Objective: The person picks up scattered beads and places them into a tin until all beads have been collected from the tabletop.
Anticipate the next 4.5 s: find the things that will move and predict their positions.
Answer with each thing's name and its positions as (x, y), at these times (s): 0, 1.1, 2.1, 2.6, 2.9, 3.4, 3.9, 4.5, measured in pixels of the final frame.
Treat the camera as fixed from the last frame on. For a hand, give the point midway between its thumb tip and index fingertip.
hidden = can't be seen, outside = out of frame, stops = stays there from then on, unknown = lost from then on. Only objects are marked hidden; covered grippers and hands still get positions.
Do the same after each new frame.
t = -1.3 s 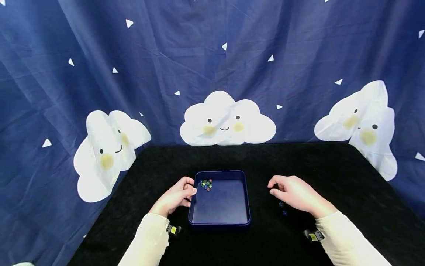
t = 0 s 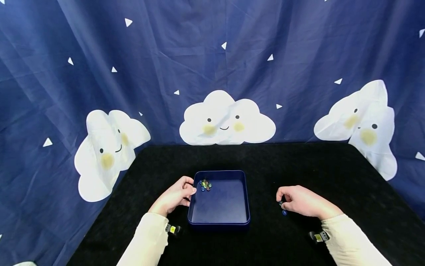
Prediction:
teal glass bead: (281, 203) (276, 194) (257, 189) (249, 186) (243, 183) (222, 187) (222, 187) hidden
right hand: (281, 205) (275, 195) (256, 189) (246, 186) (239, 182) (245, 181) (260, 183) (279, 205)

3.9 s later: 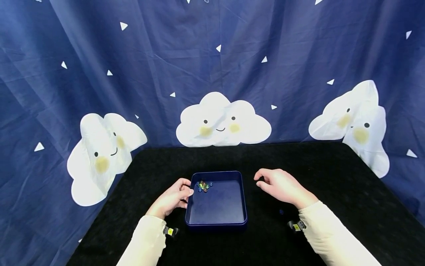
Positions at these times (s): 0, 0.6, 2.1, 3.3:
right hand: (256, 183) (275, 204) (264, 192) (239, 183)

